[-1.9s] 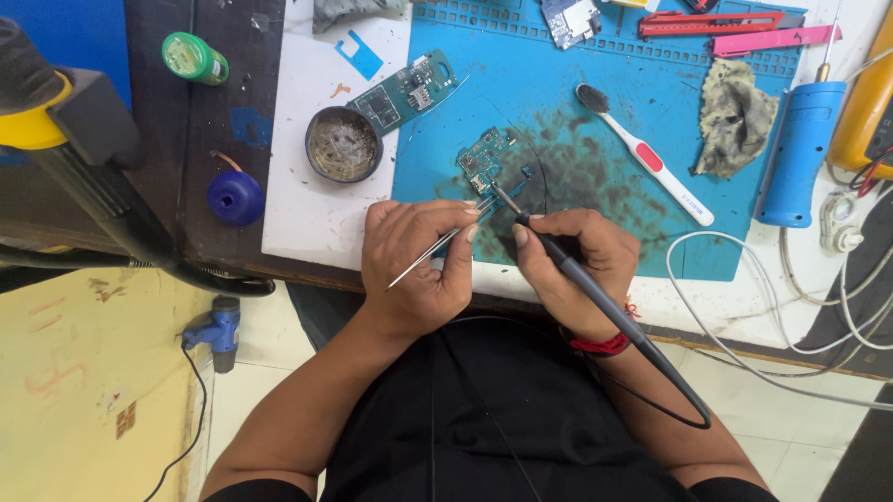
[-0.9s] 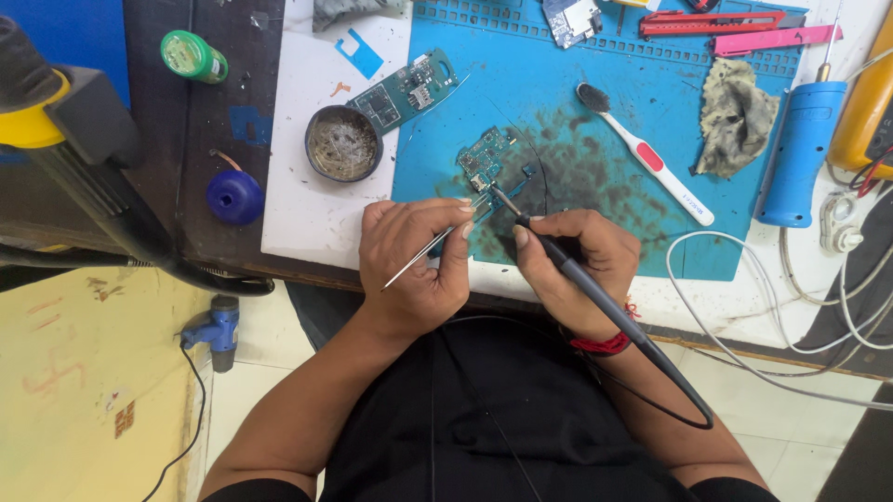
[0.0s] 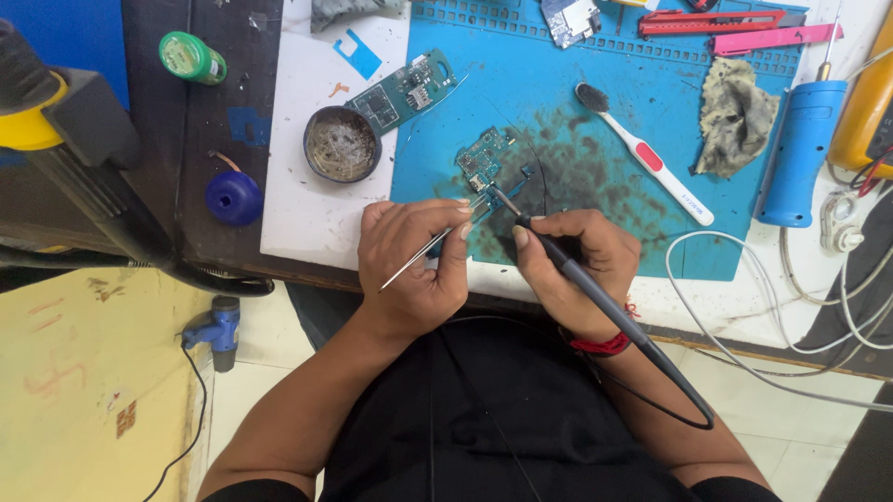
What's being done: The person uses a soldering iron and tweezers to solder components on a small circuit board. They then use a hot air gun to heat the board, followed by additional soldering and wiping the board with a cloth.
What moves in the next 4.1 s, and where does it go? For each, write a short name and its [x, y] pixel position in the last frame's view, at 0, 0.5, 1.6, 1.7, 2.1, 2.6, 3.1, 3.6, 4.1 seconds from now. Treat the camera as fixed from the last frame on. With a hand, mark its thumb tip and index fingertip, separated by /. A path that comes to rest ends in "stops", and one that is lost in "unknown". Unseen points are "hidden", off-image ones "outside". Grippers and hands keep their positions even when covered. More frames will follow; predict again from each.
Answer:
black soldering iron: [579, 276] [577, 276] [577, 280] [579, 280] [576, 281] [586, 282] [629, 257] [635, 278] [597, 285]
metal tweezers: [431, 244] [429, 244] [429, 246] [429, 246] [429, 247] [425, 245] [419, 245] [406, 246] [409, 246]
left hand: [463, 223]/[461, 215] [461, 223]/[459, 214] [460, 224]/[461, 216] [460, 224]/[461, 216] [459, 224]/[460, 217] [456, 223]/[456, 216] [450, 225]/[451, 220] [443, 223]/[437, 218] [443, 228]/[435, 218]
right hand: [522, 231]/[541, 227] [520, 232]/[537, 226] [522, 233]/[535, 228] [522, 234]/[537, 229] [519, 234]/[535, 228] [531, 234]/[548, 233] [581, 195]/[601, 191] [586, 202]/[603, 205] [552, 214]/[569, 192]

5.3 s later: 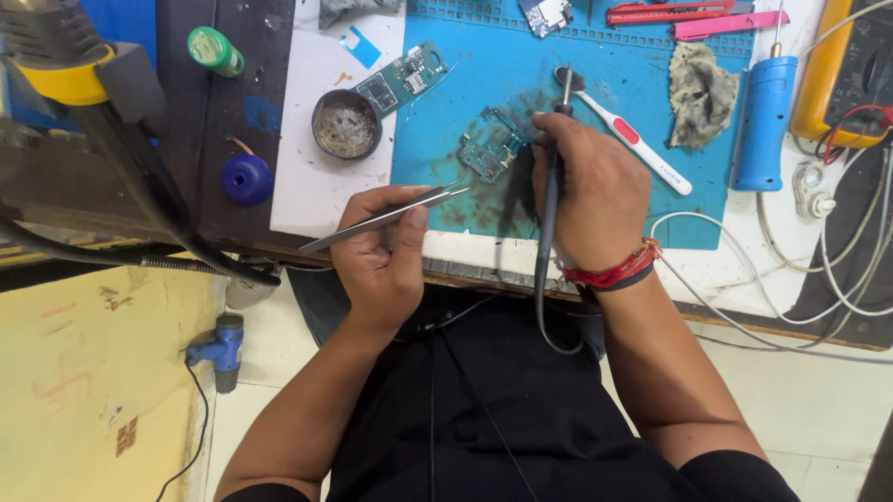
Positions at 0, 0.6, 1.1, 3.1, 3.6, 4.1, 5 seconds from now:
black soldering iron: [553, 195] [598, 246] [579, 255] hidden hidden hidden hidden
metal tweezers: [386, 218] [438, 209] [443, 216] [225, 356] [282, 339] [304, 289] [568, 258]
black hot air gun with yellow collar: [77, 96] [77, 96] [77, 96] [77, 96] [77, 96] [77, 96] [56, 90]
left hand: [420, 211]/[411, 193] [469, 197]/[462, 186] [469, 200]/[467, 191] [256, 346]/[248, 311] [317, 325]/[311, 293] [347, 265]/[337, 247] [174, 187]/[136, 183]
right hand: [539, 147]/[540, 117] [557, 202]/[569, 186] [528, 212]/[545, 208] unknown

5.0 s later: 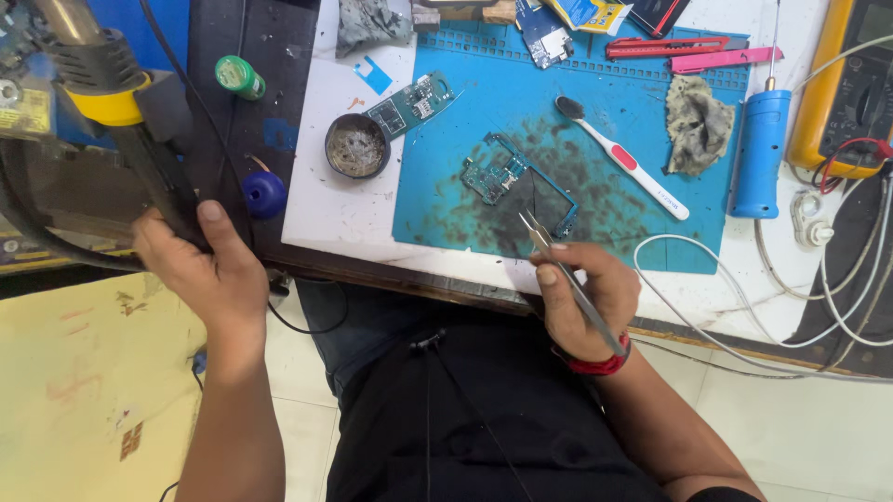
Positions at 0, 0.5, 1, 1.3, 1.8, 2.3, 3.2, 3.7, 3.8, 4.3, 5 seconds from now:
metal tweezers: [571, 282] [506, 325] [451, 246] [421, 274] [630, 243] [587, 233] [570, 245] [583, 230] [577, 217] [543, 171] [591, 215]
small teal circuit board with narrow arm: [505, 170] [505, 170] [505, 170] [505, 170] [505, 170] [505, 170] [505, 170] [505, 170] [521, 179] [497, 160] [499, 143]
black hot air gun with yellow collar: [119, 117] [277, 105] [494, 174] [451, 209] [428, 199] [436, 134] [442, 130] [457, 115] [471, 110] [457, 101] [458, 102]
left hand: [209, 204]/[176, 200] [291, 233]/[234, 210] [446, 397]/[432, 394] [380, 338]/[342, 231] [406, 195]/[374, 194] [412, 43]/[392, 91] [416, 62]/[403, 105] [442, 36]/[433, 78] [463, 27]/[450, 73] [472, 17]/[453, 57] [490, 42]/[462, 79]
right hand: [543, 267]/[557, 252] [467, 307]/[471, 306] [433, 241]/[421, 219] [398, 281]/[393, 253] [611, 226]/[633, 197] [551, 222]/[562, 197] [536, 238]/[545, 222] [558, 218]/[563, 195] [555, 214]/[558, 188] [528, 161]/[527, 146] [561, 199]/[572, 177]

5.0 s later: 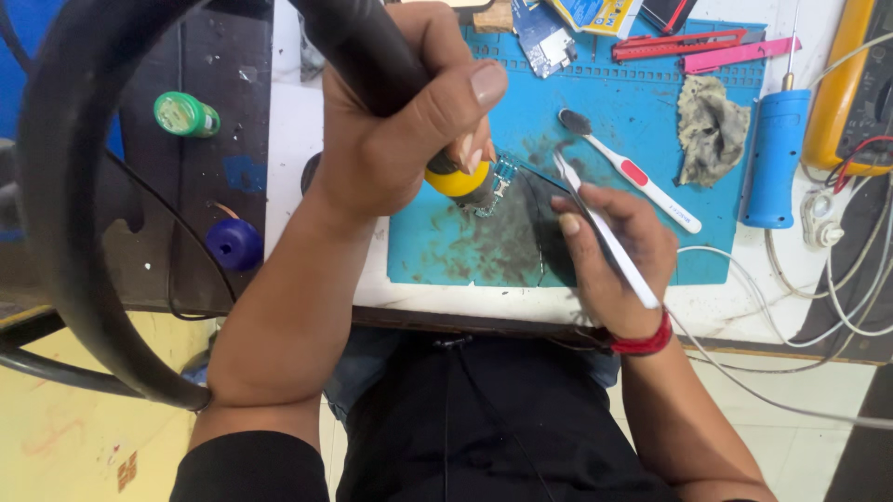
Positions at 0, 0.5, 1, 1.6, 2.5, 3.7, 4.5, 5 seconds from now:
metal tweezers: [606, 233] [581, 235] [578, 243] stops
right hand: [572, 213]/[584, 186] [545, 232]/[558, 215] [542, 233]/[553, 222] stops

